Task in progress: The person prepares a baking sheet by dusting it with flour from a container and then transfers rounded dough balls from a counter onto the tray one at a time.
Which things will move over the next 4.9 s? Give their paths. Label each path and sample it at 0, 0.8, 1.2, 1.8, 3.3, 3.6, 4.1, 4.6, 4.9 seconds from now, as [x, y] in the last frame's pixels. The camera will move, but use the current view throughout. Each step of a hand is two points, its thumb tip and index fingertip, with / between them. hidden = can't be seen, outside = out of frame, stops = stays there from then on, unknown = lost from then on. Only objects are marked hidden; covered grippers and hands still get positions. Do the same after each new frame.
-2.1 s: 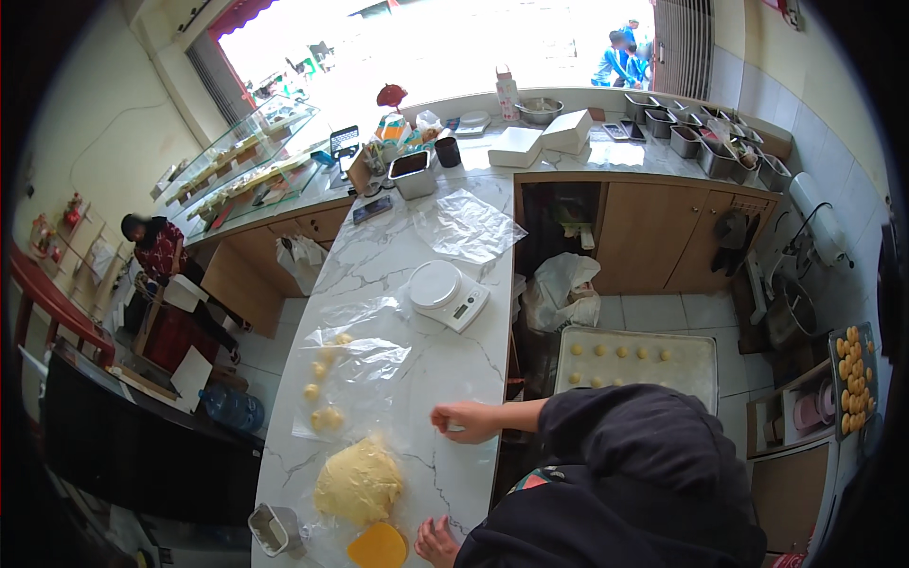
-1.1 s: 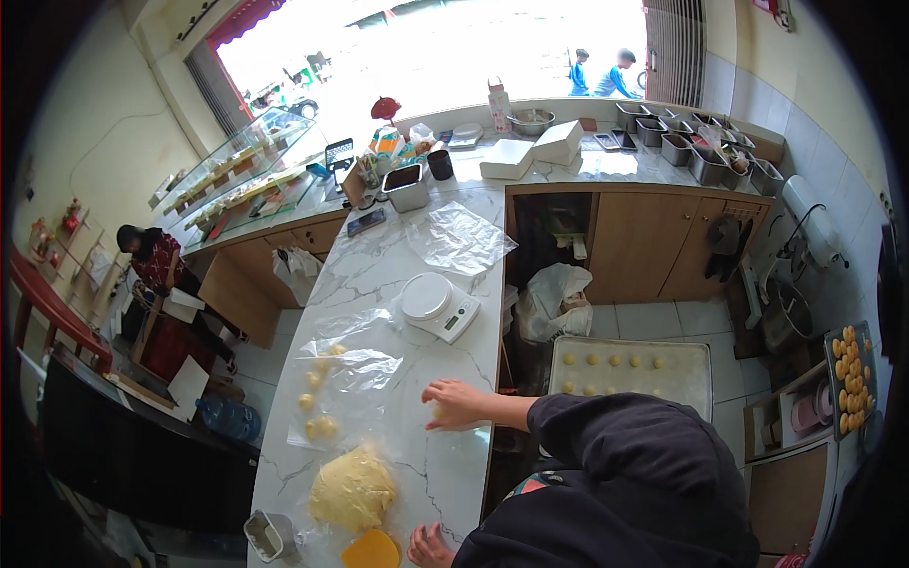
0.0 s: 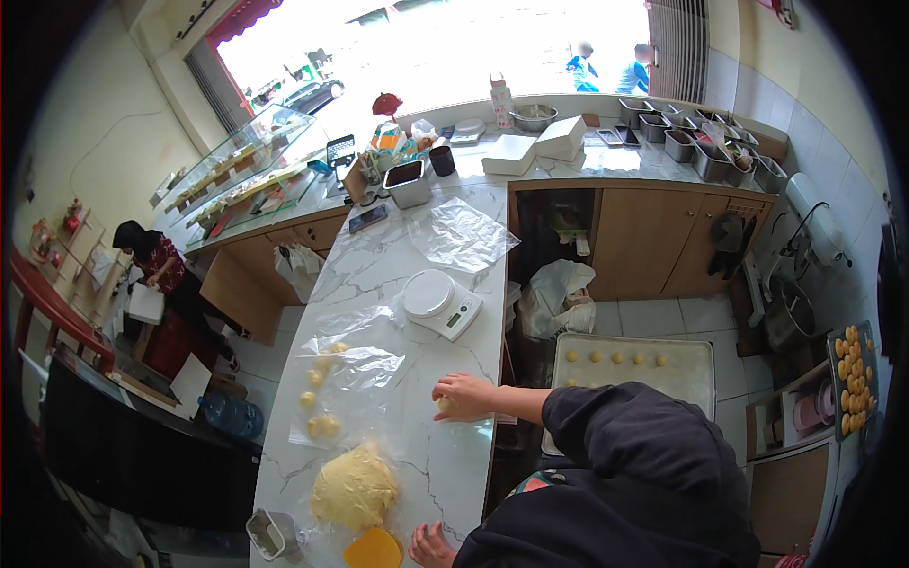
small dough ball: [443, 405] hidden hidden [633, 426] hidden hidden hidden hidden hidden
small dough ball: [338, 346] [338, 346] [338, 346] [338, 346] [338, 346] [358, 346] hidden hidden hidden
clear plastic sheet: [349, 376] [349, 376] [349, 376] [349, 376] [346, 375] [360, 362] [345, 376] stops
left hand: [435, 527]/[431, 525] [434, 530]/[430, 526] [424, 535]/[422, 531] [415, 524]/[395, 511] [494, 543]/[449, 528] [485, 534]/[458, 527] [448, 531]/[444, 530] [490, 530]/[450, 523] [492, 534]/[449, 523]
right hand: [442, 411]/[433, 396] [452, 417]/[446, 414] [437, 423]/[426, 413] [629, 425]/[625, 421] [388, 394]/[376, 384] [362, 362]/[356, 349] [414, 412]/[412, 401] [423, 433]/[419, 428] [421, 409]/[420, 403]

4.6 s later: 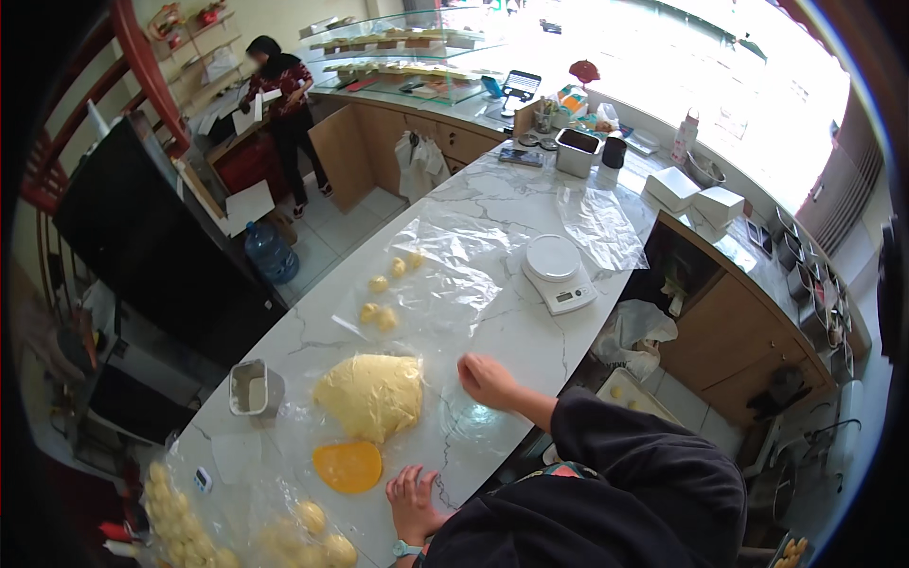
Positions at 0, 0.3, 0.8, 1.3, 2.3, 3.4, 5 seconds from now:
small dough ball: hidden hidden hidden [483, 390] [481, 382] [590, 419] hidden
clear plastic sheet: [426, 284] [426, 284] [426, 284] [426, 284] [426, 284] [426, 284] [450, 267]
left hand: [466, 502]/[436, 474] [464, 506]/[435, 475] [467, 506]/[437, 475] [464, 506]/[437, 473] [463, 508]/[437, 473] [424, 504]/[406, 471] [459, 514]/[433, 481]
right hand: [467, 377]/[467, 370] [482, 354]/[485, 349] [463, 384]/[467, 379] [493, 389]/[491, 375] [504, 382]/[502, 349] [536, 431]/[535, 414] [449, 313]/[447, 289]

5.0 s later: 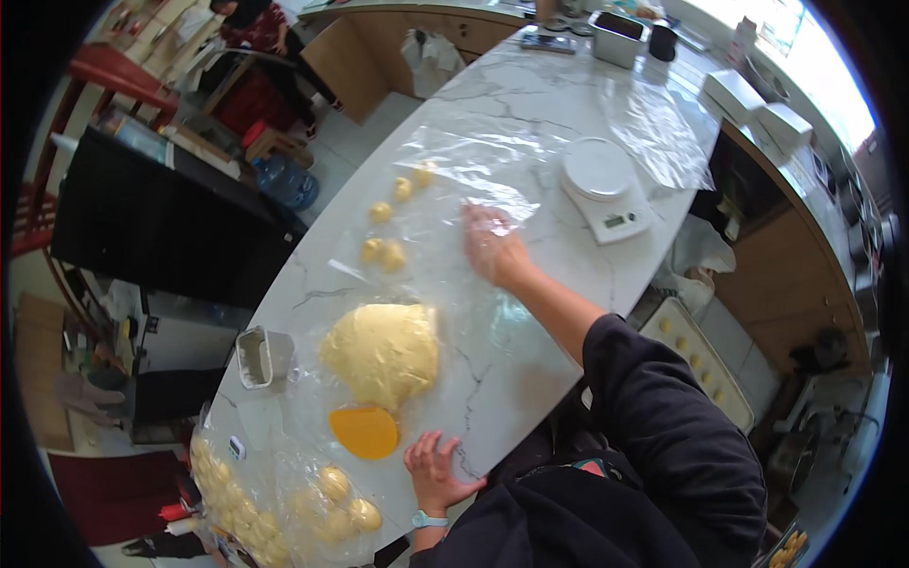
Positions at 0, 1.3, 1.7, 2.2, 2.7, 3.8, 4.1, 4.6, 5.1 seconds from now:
small dough ball: [425, 173] hidden hidden hidden [529, 352] [517, 342] [516, 342] [514, 341] [519, 347]
clear plastic sheet: [452, 196] [430, 211] stops
right hand: [460, 246]/[455, 218] [502, 340]/[504, 333] [492, 320]/[494, 313] [492, 365]/[496, 358] [524, 363]/[519, 345] [499, 341]/[496, 309] [498, 321]/[497, 313] [504, 341]/[500, 301] [480, 342]/[476, 332]

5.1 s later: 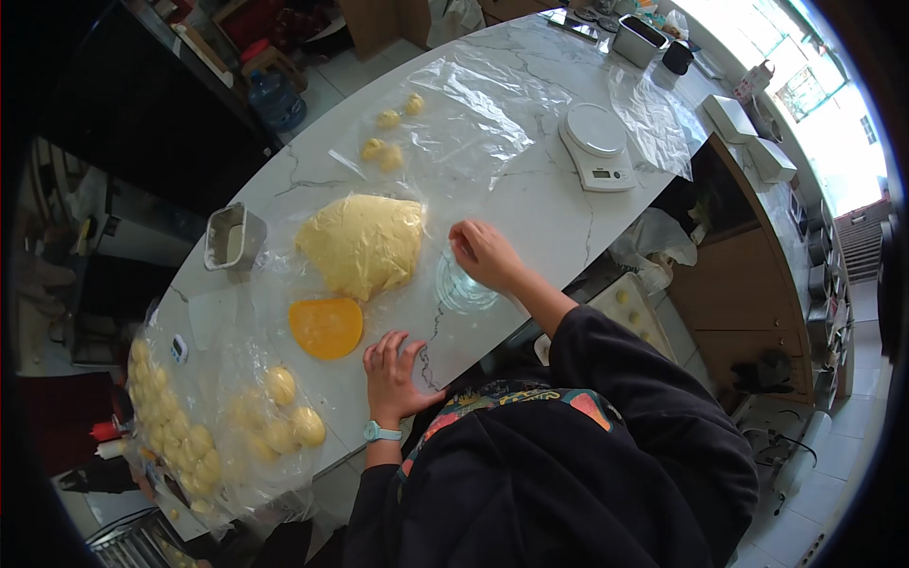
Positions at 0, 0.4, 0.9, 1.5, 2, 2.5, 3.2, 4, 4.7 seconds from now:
small dough ball: [510, 263] [518, 266] [635, 428] [651, 433] stops
small dough ball: [413, 104] [413, 104] [413, 104] [413, 104] [413, 104] [413, 104] [501, 273] [514, 264] [526, 255]
left hand: [448, 387]/[426, 344] [431, 385]/[413, 343] [400, 355]/[393, 316] [404, 362]/[392, 322] [434, 383]/[411, 341] [449, 382]/[432, 350] stops
right hand: [470, 250]/[468, 240] [511, 283]/[515, 248] [631, 422]/[631, 422] [633, 431]/[646, 434] [564, 280]/[565, 266] [430, 135]/[428, 108] [495, 249]/[506, 237] [502, 250]/[508, 245] [511, 251]/[516, 245]

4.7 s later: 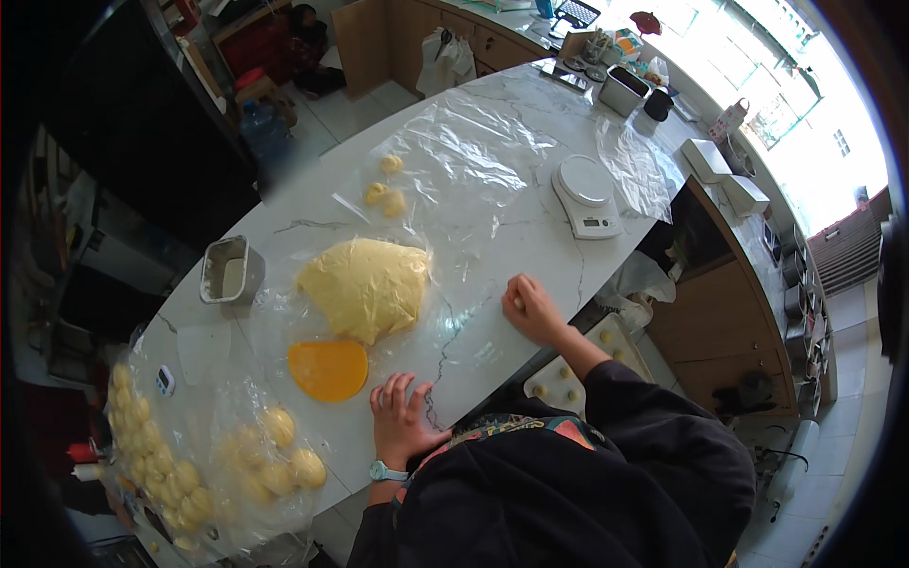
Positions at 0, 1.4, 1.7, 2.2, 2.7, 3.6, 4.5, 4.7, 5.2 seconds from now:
small dough ball: [518, 301] [518, 299] [595, 396] [649, 427] [657, 429] stops
small dough ball: [393, 203] [393, 203] [393, 203] [393, 203] [393, 203] [456, 245] [508, 315] hidden hidden
left hand: [451, 428]/[427, 387] [433, 425]/[415, 383] [407, 421]/[390, 381] [391, 409]/[372, 366] [404, 422]/[380, 384] [440, 416]/[429, 392] [434, 405]/[434, 384] [439, 405]/[438, 383] [446, 410]/[431, 383]
right hand: [501, 297]/[506, 291] [507, 319]/[513, 283] [579, 399]/[580, 388] [638, 428]/[648, 428] [600, 410]/[607, 405] [452, 246]/[459, 240] [495, 304]/[503, 299] [500, 273]/[508, 270] [484, 286]/[490, 280]

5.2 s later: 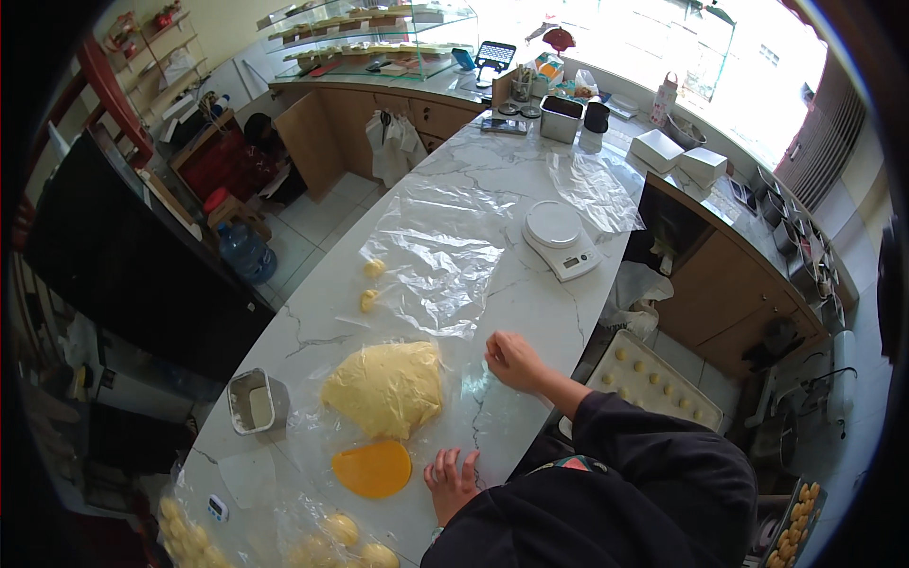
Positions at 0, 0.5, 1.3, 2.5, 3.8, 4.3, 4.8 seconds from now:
small dough ball: hidden hidden hidden [655, 457] [700, 452] stops
metal baking tray: [648, 392] [648, 392] [648, 392] [648, 392] [692, 422] [650, 457] [589, 559]
left hand: [495, 472]/[474, 453] [471, 464]/[473, 454] [462, 462]/[464, 454] [573, 490]/[574, 473] [547, 435]/[548, 427] [531, 462]/[520, 466] [476, 542]/[468, 551]
right hand: [497, 352]/[501, 345] [505, 371]/[502, 360] [499, 355]/[498, 350] [660, 448]/[659, 446] [703, 484]/[702, 486] [717, 478]/[714, 481] [698, 516]/[693, 518]

